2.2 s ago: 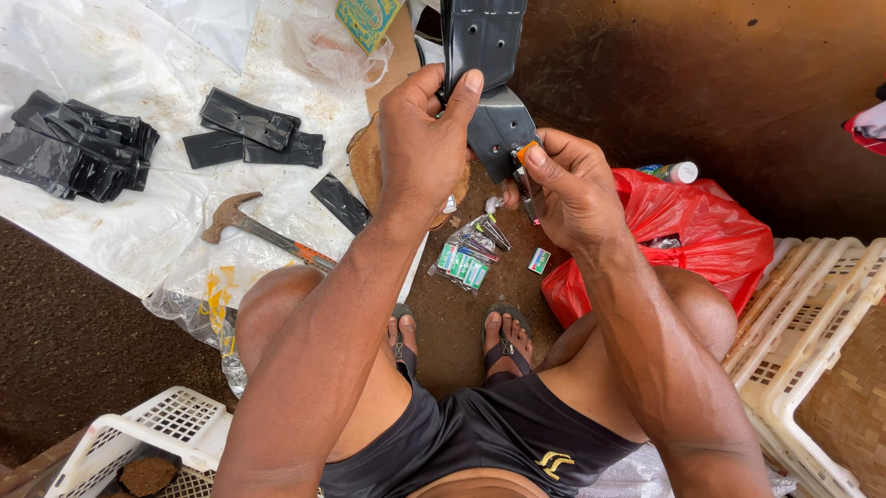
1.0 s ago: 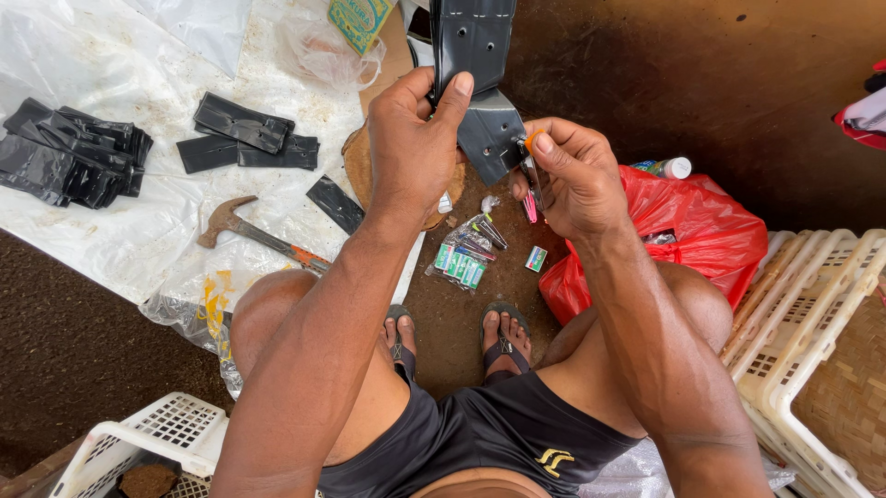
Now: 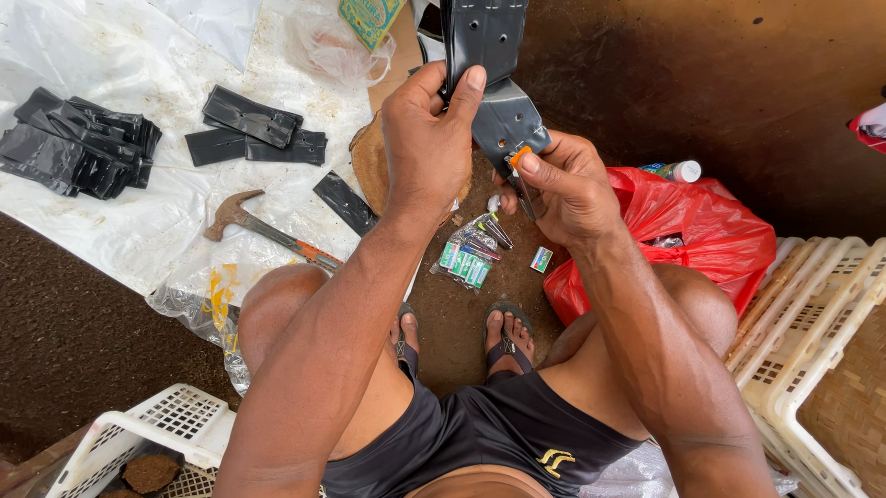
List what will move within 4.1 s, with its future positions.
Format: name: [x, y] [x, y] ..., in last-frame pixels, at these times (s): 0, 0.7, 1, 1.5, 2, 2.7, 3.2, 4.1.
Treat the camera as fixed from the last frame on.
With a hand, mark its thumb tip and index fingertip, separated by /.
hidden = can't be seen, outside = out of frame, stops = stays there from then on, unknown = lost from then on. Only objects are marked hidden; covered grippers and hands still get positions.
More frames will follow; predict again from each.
stack of black perforated plastic bags: [493, 73] [494, 75] [503, 71] [501, 84] [477, 59] [489, 75] stops
small metal stapler with orange tips: [523, 180] [518, 178] [606, 144] [597, 142] [549, 158] [525, 174] [525, 173] [540, 168]
left hand: [478, 71]/[484, 81] [478, 76]/[485, 90] [491, 131]/[508, 104] [487, 82]/[495, 100] [461, 56]/[473, 58] [475, 71]/[482, 77] stops
right hand: [525, 160]/[505, 148] [516, 162]/[504, 148] [554, 141]/[552, 110] [544, 131]/[549, 140] [565, 130]/[530, 129] [532, 144]/[506, 143] [529, 146]/[515, 153] [548, 133]/[527, 138]

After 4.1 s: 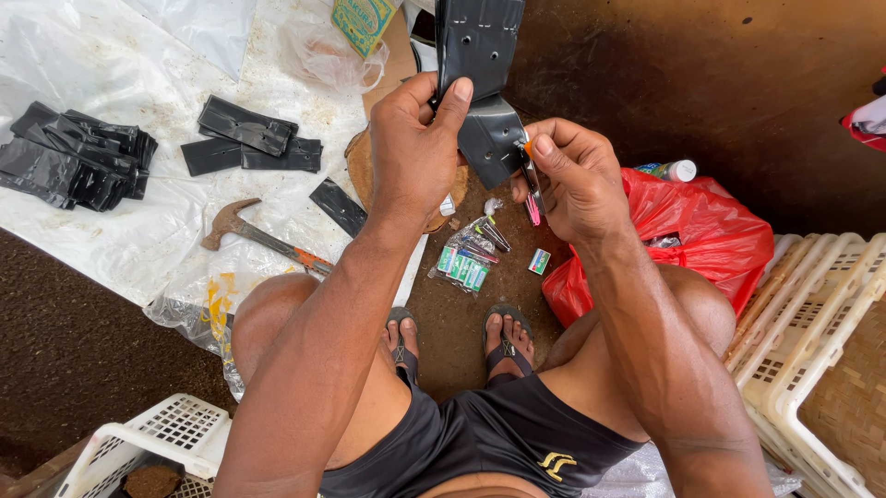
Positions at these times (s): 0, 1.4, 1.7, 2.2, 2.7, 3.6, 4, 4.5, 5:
small metal stapler with orange tips: [533, 172] [507, 178] [583, 153] [587, 143] [543, 160] [517, 173] [518, 174] [533, 168] [536, 170]
left hand: [466, 81]/[474, 87] [469, 78]/[479, 89] [475, 105]/[490, 100] [475, 88]/[488, 111] [459, 68]/[468, 72] [463, 74]/[472, 81] [467, 79]/[476, 86] [462, 82]/[471, 87] [468, 86]/[474, 93]
right hand: [541, 137]/[520, 142] [504, 156]/[496, 150] [530, 148]/[524, 141] [529, 136]/[542, 141] [537, 144]/[518, 143] [521, 149]/[499, 145] [518, 151]/[503, 152] [541, 139]/[515, 141] [537, 140]/[518, 142]

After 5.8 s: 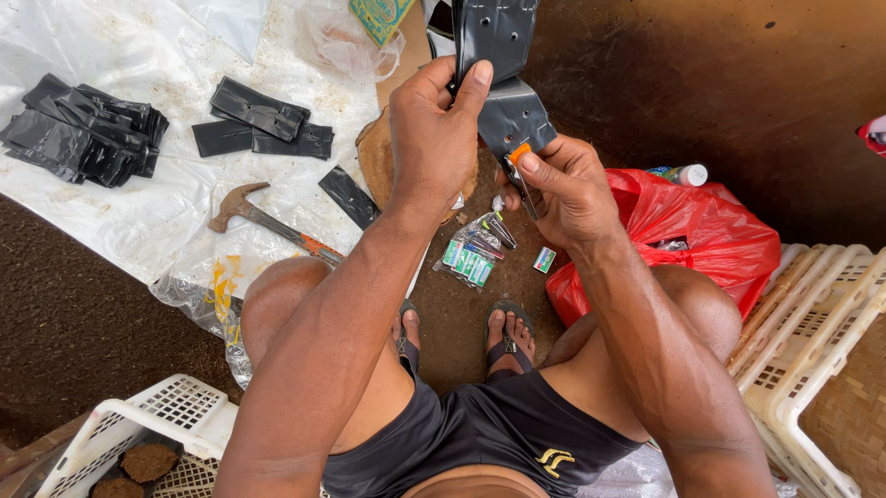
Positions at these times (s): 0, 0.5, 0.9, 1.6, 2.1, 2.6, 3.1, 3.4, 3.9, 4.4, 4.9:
stack of black perforated plastic bags: [500, 69] [510, 73] [513, 80] [505, 75] [480, 58] [500, 73] [504, 74] [499, 74] [503, 75] [489, 60] [496, 65]
small metal stapler with orange tips: [522, 178] [581, 152] [610, 137] [588, 146] [525, 168] [532, 168] [531, 167] [549, 159] [550, 158] [533, 167] [521, 174]
left hand: [486, 66]/[493, 69] [491, 89]/[501, 95] [501, 84]/[512, 107] [491, 69]/[497, 74] [465, 51]/[475, 61] [487, 69]/[492, 76] [488, 72]/[496, 79] [483, 70]/[493, 76] [487, 73]/[495, 80] [473, 57]/[485, 65] [483, 63]/[490, 69]
right hand: [525, 159]/[510, 146] [534, 154]/[524, 133] [543, 139]/[567, 111] [554, 135]/[548, 155] [546, 143]/[514, 143] [540, 141]/[515, 137] [535, 142]/[518, 147] [560, 133]/[530, 133] [555, 130]/[537, 133] [549, 144]/[519, 139] [526, 153]/[507, 143]

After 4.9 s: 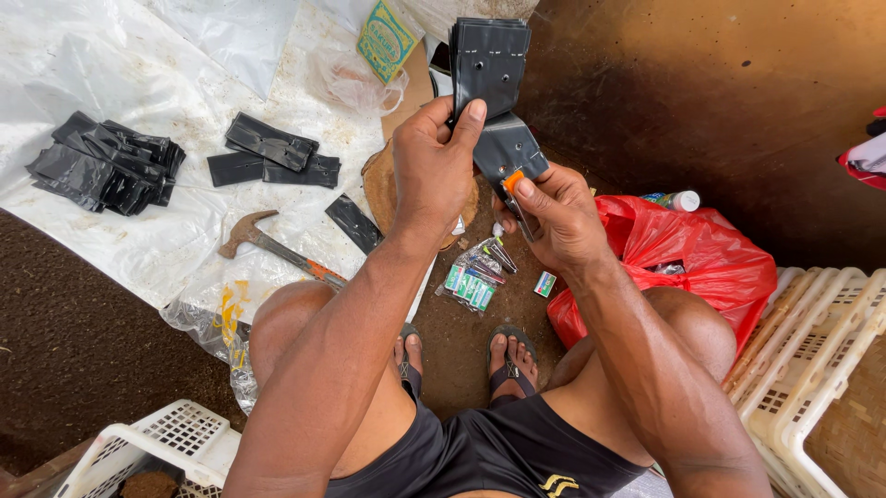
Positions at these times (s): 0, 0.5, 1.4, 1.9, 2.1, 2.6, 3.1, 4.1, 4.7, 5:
stack of black perforated plastic bags: [493, 105] [495, 106] [521, 123] [509, 108] [478, 86] [495, 100] [498, 105] [500, 109] [490, 97] [498, 98]
small metal stapler with orange tips: [518, 203] [517, 203] [600, 166] [596, 177] [545, 188] [528, 200] [526, 201] [546, 193] [532, 201] [521, 204]
left hand: [481, 104]/[487, 108] [483, 106]/[491, 118] [511, 117]/[517, 135] [498, 107]/[499, 114] [469, 86]/[476, 86] [484, 100]/[487, 107] [490, 105]/[493, 109] [490, 109]/[493, 113] [479, 98]/[486, 109] [488, 104]/[491, 107]
right hand: [521, 184]/[504, 174] [517, 185]/[504, 180] [551, 163]/[559, 167] [559, 168]/[553, 173] [569, 169]/[536, 167] [534, 180]/[514, 173] [531, 179]/[520, 178] [550, 170]/[535, 166] [541, 178]/[518, 170] [524, 188]/[507, 177]

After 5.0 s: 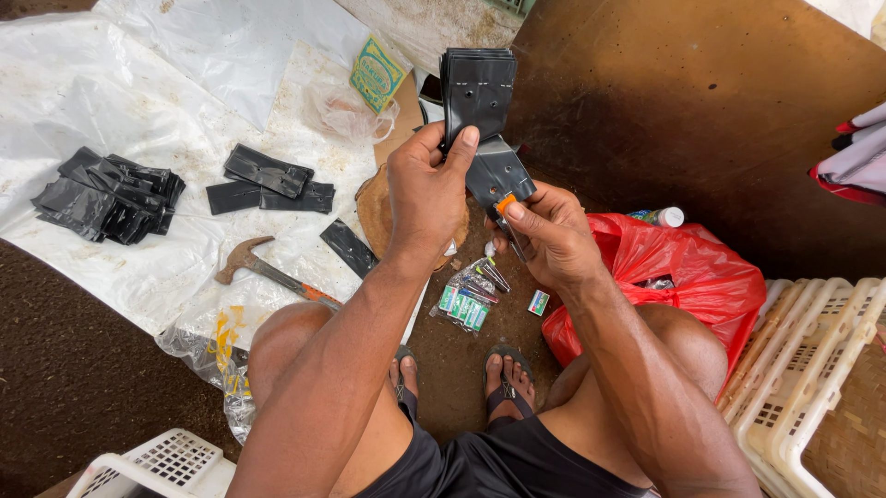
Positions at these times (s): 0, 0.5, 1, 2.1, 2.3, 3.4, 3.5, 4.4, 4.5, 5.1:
stack of black perforated plastic bags: [483, 126] [483, 128] [512, 138] [457, 111] [447, 109] [473, 125] [473, 124] [472, 128] [472, 129] [479, 129]
small metal stapler with orange tips: [509, 224] [507, 223] [588, 182] [531, 209] [506, 217] [507, 215] [507, 214] [526, 210] [524, 211] [527, 205]
left hand: [474, 132]/[478, 134] [476, 132]/[481, 135] [500, 180]/[510, 171] [445, 113]/[455, 114] [436, 109]/[448, 113] [462, 127]/[471, 130] stops
right hand: [512, 209]/[496, 199] [502, 206]/[496, 198] [542, 182]/[545, 166] [535, 189]/[513, 182] [521, 194]/[501, 192] [510, 194]/[494, 197] [510, 195]/[495, 197] [529, 185]/[512, 185] stops

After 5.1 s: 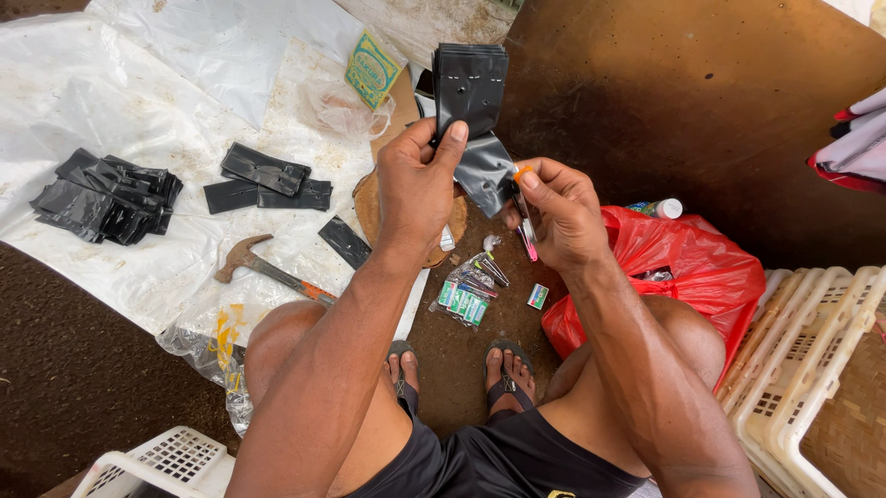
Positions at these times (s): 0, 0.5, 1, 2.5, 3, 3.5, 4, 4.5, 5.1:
stack of black perforated plastic bags: [473, 123] [466, 116] [471, 119] [475, 124] [449, 105] [470, 119] [472, 121] [470, 121] [462, 112]
small metal stapler with orange tips: [523, 199] [501, 218] [500, 216] [565, 187] [501, 208] [507, 210] [510, 209] [521, 200] [514, 205]
left hand: [460, 125]/[467, 129] [455, 117]/[465, 121] [459, 121]/[468, 127] [462, 125]/[469, 129] [436, 108]/[449, 114] [459, 122]/[469, 122] [458, 123]/[468, 125] [458, 124]/[467, 126] [452, 117]/[462, 128]
right hand: [525, 176]/[510, 178] [504, 198]/[484, 190] [496, 197]/[485, 189] [530, 173]/[523, 179] [510, 187]/[494, 188] [509, 186]/[491, 187] [513, 186]/[497, 185] [527, 176]/[507, 173] [523, 182]/[501, 177]

